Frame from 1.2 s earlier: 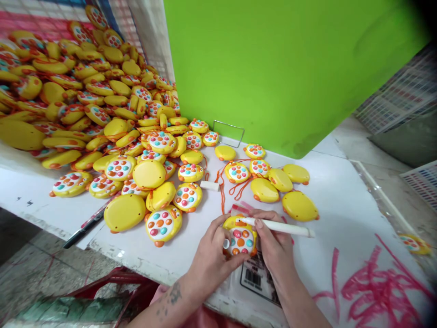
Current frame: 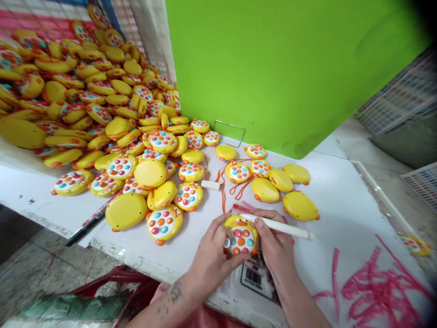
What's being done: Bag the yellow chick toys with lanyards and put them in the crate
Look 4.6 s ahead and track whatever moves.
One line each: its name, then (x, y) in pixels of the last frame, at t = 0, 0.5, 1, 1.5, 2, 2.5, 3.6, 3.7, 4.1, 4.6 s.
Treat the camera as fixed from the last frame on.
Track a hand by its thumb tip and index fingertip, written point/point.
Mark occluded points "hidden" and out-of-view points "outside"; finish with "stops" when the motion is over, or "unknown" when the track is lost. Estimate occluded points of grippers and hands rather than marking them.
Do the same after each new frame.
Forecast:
white marker pen: (277, 225) (298, 239) (331, 261) hidden (230, 276) hidden (170, 258) stops
yellow chick toy: (240, 237) (236, 227) (240, 200) stops
yellow chick toy: (188, 196) (188, 196) (188, 196) (188, 196) (188, 193) (210, 196) (235, 227) (237, 230) (268, 191) (262, 178)
yellow chick toy: (191, 172) (191, 172) (191, 172) (191, 172) (191, 172) (191, 172) (191, 172) (191, 172) (205, 182) (216, 190)
small white marker cap: (227, 242) (217, 224) (234, 218) (246, 233) hidden hidden hidden hidden hidden hidden
left hand: (245, 255)/(232, 241) (240, 233)/(224, 222) (237, 224)/(235, 225) (240, 241)/(254, 218) (212, 220)/(218, 199) (210, 207)/(214, 185) (241, 237)/(223, 194) (237, 232)/(227, 195) (216, 187)/(205, 165) (225, 196)/(213, 166)

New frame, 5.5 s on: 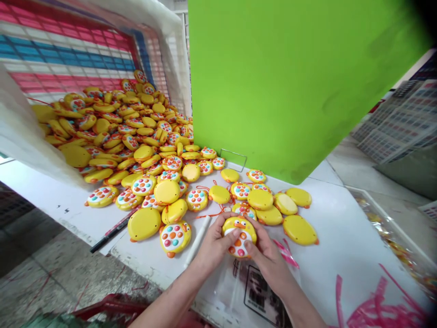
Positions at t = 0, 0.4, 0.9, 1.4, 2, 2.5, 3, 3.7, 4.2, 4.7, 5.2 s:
yellow chick toy: (239, 237) (243, 235) (247, 240) (245, 240) (280, 203) (291, 207) stops
yellow chick toy: (219, 194) (219, 194) (219, 194) (219, 194) (221, 199) (246, 221) (245, 236) (245, 235) (272, 220) (271, 190) (271, 190)
yellow chick toy: (197, 199) (197, 199) (197, 199) (197, 199) (197, 199) (197, 199) (197, 199) (197, 199) (197, 199) (201, 195) (249, 227)
left hand: (243, 231)/(238, 218) (259, 260)/(236, 208) (253, 255)/(241, 212) (244, 241)/(238, 211) (221, 206)/(229, 196) (241, 217)/(240, 203) (245, 228)/(242, 216) (254, 251)/(239, 210) (226, 216)/(230, 202) (202, 206)/(211, 193) (244, 239)/(253, 211)
right hand: (248, 239)/(246, 216) (251, 234)/(249, 214) (252, 235)/(250, 219) (256, 234)/(250, 217) (274, 212)/(279, 195) (264, 223)/(259, 207) (257, 235)/(253, 213) (262, 235)/(253, 216) (275, 218)/(279, 206) (261, 228)/(257, 217) (257, 237)/(253, 218)

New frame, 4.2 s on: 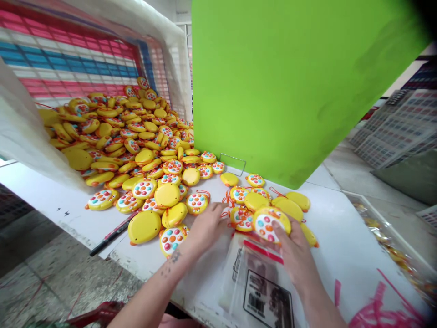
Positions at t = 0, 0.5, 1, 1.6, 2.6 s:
yellow chick toy: (271, 224) (268, 194) stops
yellow chick toy: (197, 202) (201, 199) (248, 230) (258, 239) (262, 242)
left hand: (226, 220)/(230, 206) (203, 210)/(211, 197) (243, 242)/(252, 215) (251, 235)/(245, 215) (259, 244)/(251, 219)
right hand: (274, 221)/(278, 210) (260, 231)/(256, 221) (257, 240)/(252, 221) (265, 238)/(259, 224) (266, 240)/(261, 226)

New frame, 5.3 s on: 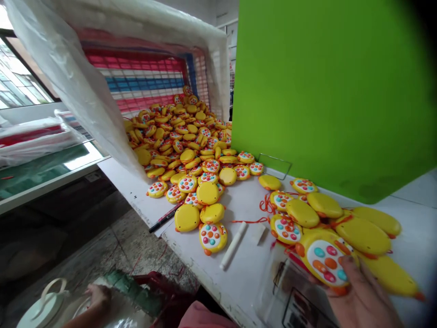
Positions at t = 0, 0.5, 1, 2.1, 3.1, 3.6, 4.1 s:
yellow chick toy: hidden (329, 208) (338, 198) stops
yellow chick toy: (208, 193) (208, 193) (208, 193) (281, 248) (269, 297) (264, 301) (259, 305)

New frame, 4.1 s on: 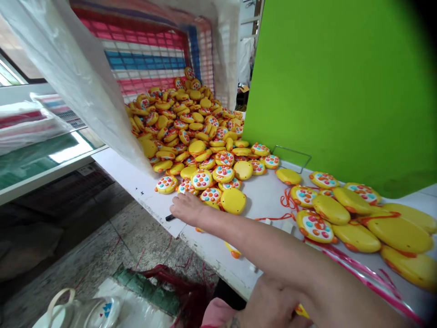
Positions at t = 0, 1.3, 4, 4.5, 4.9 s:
yellow chick toy: (302, 310) (316, 270) (317, 277) (313, 271) (315, 272)
left hand: (317, 315)/(324, 304) (322, 282)/(329, 264) (322, 290)/(323, 268) (316, 285)/(326, 266) (318, 285)/(325, 265)
right hand: (177, 209)/(176, 212) (354, 296)/(339, 281) unknown

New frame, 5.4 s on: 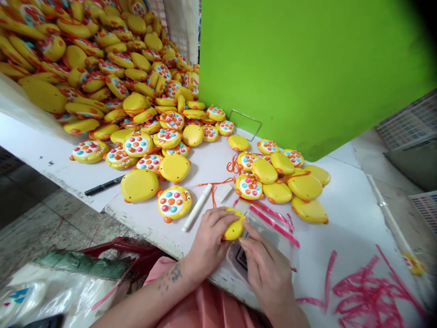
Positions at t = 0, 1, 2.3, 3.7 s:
thin red craft knife: hidden (275, 259) (280, 259) (211, 187)
right hand: (251, 244)/(241, 239) (249, 238)/(243, 234) (247, 237)/(244, 237) (233, 229)/(228, 205)

